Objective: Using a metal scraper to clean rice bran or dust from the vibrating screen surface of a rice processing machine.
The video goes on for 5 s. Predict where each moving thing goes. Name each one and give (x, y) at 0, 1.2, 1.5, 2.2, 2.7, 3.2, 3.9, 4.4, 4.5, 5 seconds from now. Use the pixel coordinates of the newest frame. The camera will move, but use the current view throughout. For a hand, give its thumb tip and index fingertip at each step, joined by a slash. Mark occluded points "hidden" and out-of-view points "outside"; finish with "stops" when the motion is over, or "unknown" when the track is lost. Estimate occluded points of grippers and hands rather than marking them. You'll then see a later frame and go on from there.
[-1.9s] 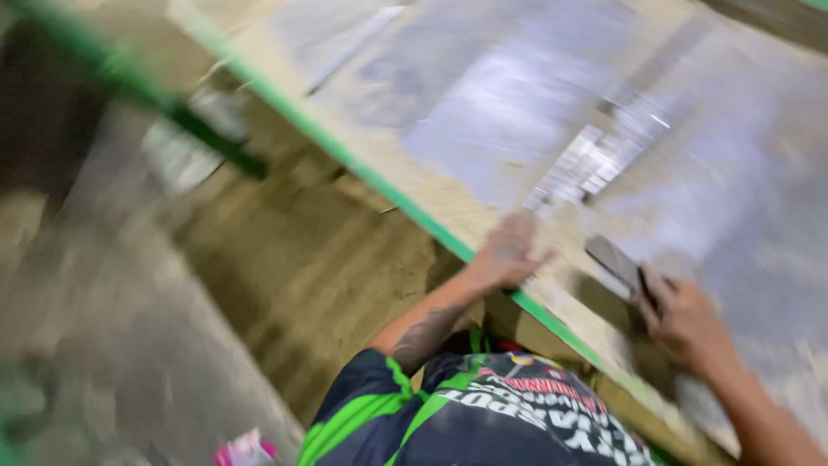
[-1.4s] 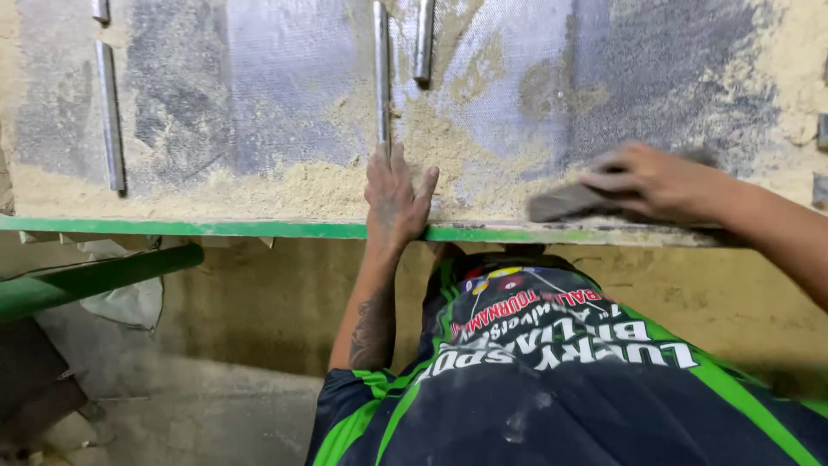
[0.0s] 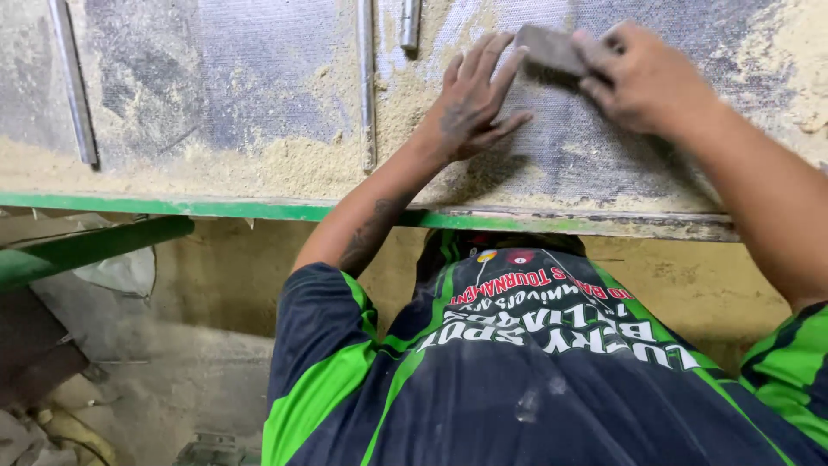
gray wooden-handled wire brush: (589, 65) (605, 81) (598, 83) (595, 86) (599, 100) (614, 45) (622, 64) (628, 77) (629, 106) outside
left hand: (532, 114)/(520, 49) (588, 85)/(555, 32) (588, 89)/(554, 36) (582, 89)/(542, 53) (592, 130)/(545, 82) (589, 49)/(572, 13) (609, 52)/outside (623, 94)/(609, 16) (627, 107)/(614, 21) outside
right hand: (587, 86)/(586, 38) (586, 89)/(595, 68) (583, 93)/(595, 71) (576, 115)/(585, 70) (578, 120)/(591, 86) (594, 80)/(605, 22) (476, 58)/(455, 23) (618, 110)/(617, 86) (617, 133)/(615, 101) (596, 21)/(637, 3)

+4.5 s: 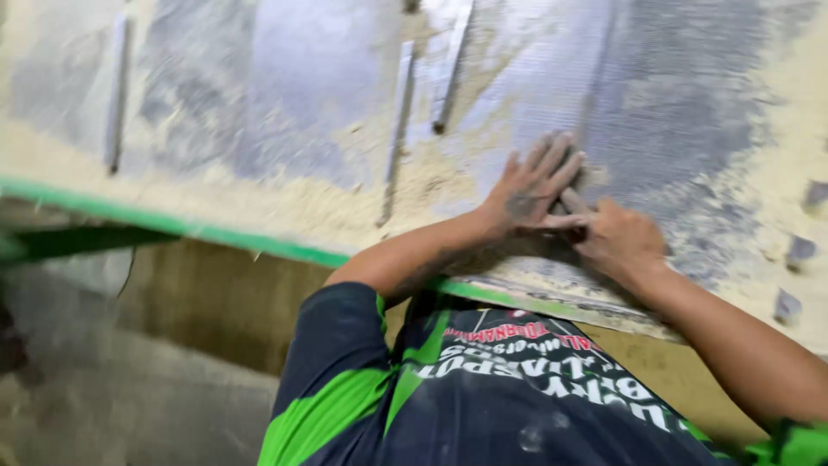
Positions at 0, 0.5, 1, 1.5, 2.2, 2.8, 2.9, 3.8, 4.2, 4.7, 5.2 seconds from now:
gray wooden-handled wire brush: (585, 214) (583, 114) (571, 204) (570, 193) (559, 160) (571, 155) (570, 139) (609, 189) (571, 224) (567, 238) (564, 180)
left hand: (582, 215)/(578, 145) (582, 113)/(575, 55) (563, 200)/(557, 137) (573, 173)/(575, 121) (565, 150)/(570, 92) (575, 151)/(590, 86) (575, 137)/(586, 72) (604, 194)/(608, 131) (561, 221)/(559, 175) (561, 248)/(554, 194) unknown
right hand: (574, 234)/(575, 206) (564, 141)/(598, 133) (550, 222)/(564, 182) (552, 203)/(577, 199) (542, 178)/(565, 176) (551, 187)/(562, 182) (549, 169)/(568, 165) (594, 215)/(606, 187) (556, 253)/(578, 238) (561, 271)/(551, 229) (545, 211)/(573, 198)

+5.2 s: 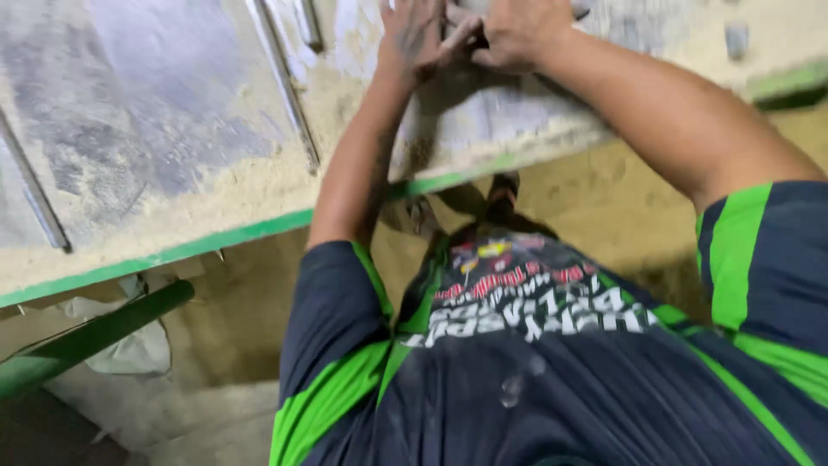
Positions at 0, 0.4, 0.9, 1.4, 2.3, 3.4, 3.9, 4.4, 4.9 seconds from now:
gray wooden-handled wire brush: (484, 21) (493, 49) (517, 54) (505, 37) outside (483, 64) outside (497, 92) outside
right hand: (479, 67)/(504, 38) (478, 79)/(468, 37) (496, 91)/(499, 59) (486, 60)/(487, 29) (464, 0)/outside (478, 105)/(492, 75) (415, 23)/outside (479, 110)/(456, 77) (397, 21)/(420, 4)

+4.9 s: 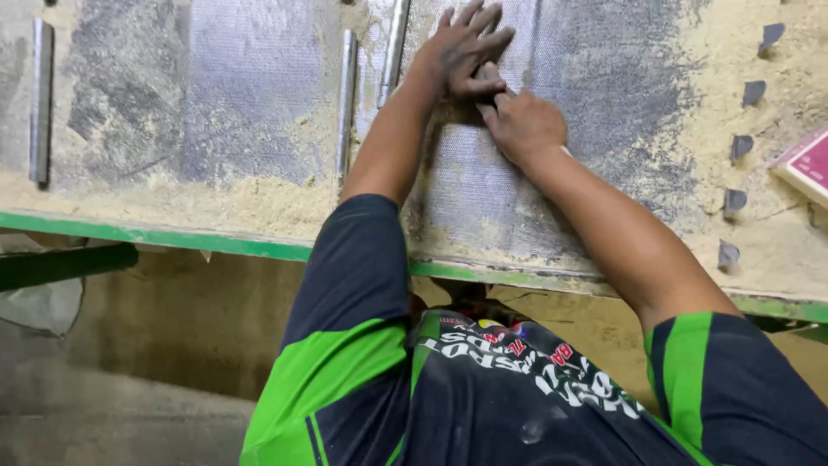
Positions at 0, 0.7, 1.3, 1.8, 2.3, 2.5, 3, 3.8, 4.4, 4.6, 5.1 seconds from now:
gray wooden-handled wire brush: (497, 88) (494, 115) (509, 157) (538, 187) (479, 100) (524, 184) (556, 64) (563, 237) (591, 247) (430, 227) (526, 249)
left hand: (504, 94)/(510, 32) (508, 100)/(519, 45) (519, 140)/(521, 79) (538, 171)/(530, 110) unknown
right hand: (483, 113)/(504, 107) (485, 130)/(492, 114) (494, 172)/(498, 142) (521, 199)/(526, 177) (466, 123)/(485, 111) (507, 202)/(515, 177) (535, 85)/(560, 70) (559, 249)/(533, 220) (603, 260)/(580, 231) (437, 233)/(422, 210) (527, 252)/(510, 221)

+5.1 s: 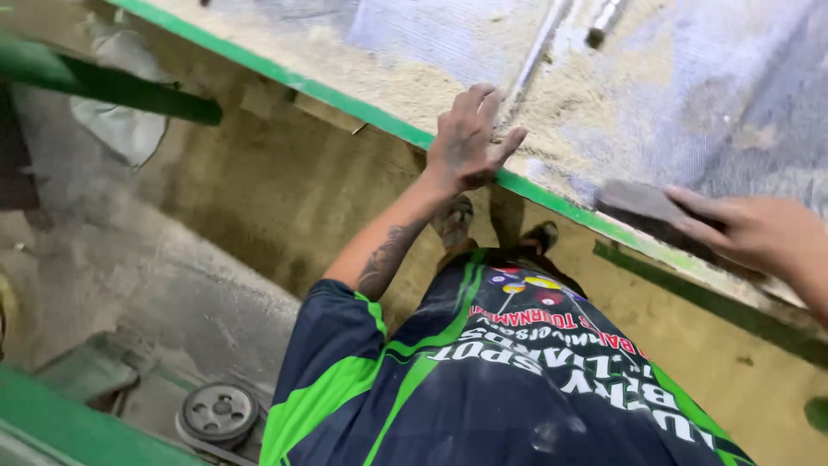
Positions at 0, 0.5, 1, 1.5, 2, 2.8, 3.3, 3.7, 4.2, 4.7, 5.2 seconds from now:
gray wooden-handled wire brush: (675, 223) (738, 226) (602, 141) (646, 143) (632, 145) outside (708, 24) (623, 117) (581, 118) (577, 99) (576, 109)
left hand: (522, 125)/(493, 85) (526, 135)/(484, 97) (516, 116)/(474, 90) (514, 106)/(483, 83) (492, 106)/(466, 99) (489, 106)/(466, 116) (492, 104)/(471, 116) (482, 95)/(459, 102) (486, 78)/(465, 84) (485, 83)/(463, 81) (486, 78)/(463, 73)
right hand: (679, 225)/(666, 188) (731, 231)/(703, 191) (616, 150)/(607, 119) (658, 144)/(657, 134) (628, 165)/(634, 116) (768, 10)/outside (688, 43)/outside (618, 136)/(627, 80) (590, 126)/(595, 96) (594, 94)/(602, 69) (581, 128)/(573, 94)

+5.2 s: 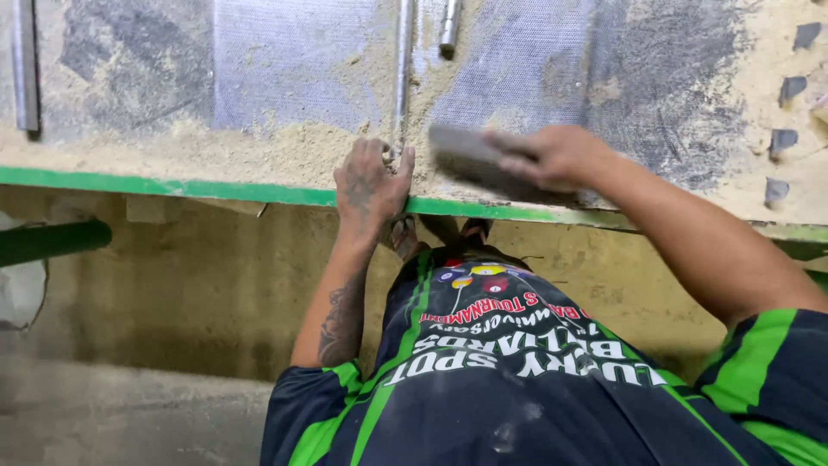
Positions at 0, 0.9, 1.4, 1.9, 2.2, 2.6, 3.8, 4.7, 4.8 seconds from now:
gray wooden-handled wire brush: (498, 151) (517, 153) (568, 133) (595, 118) (538, 115) (719, 73) (651, 101) (583, 101) (649, 103)
left hand: (413, 152)/(389, 151) (413, 144)/(389, 147) (419, 139)/(395, 139) (416, 140)/(394, 144) (413, 139)/(392, 145) (416, 136)/(395, 146) stops
right hand: (508, 167)/(490, 138) (532, 153)/(520, 119) (566, 160)/(563, 118) (592, 133)/(588, 99) (547, 128)/(530, 95) (702, 99)/(721, 51) (645, 119)/(649, 74) (595, 120)/(577, 97) (658, 106)/(643, 82)

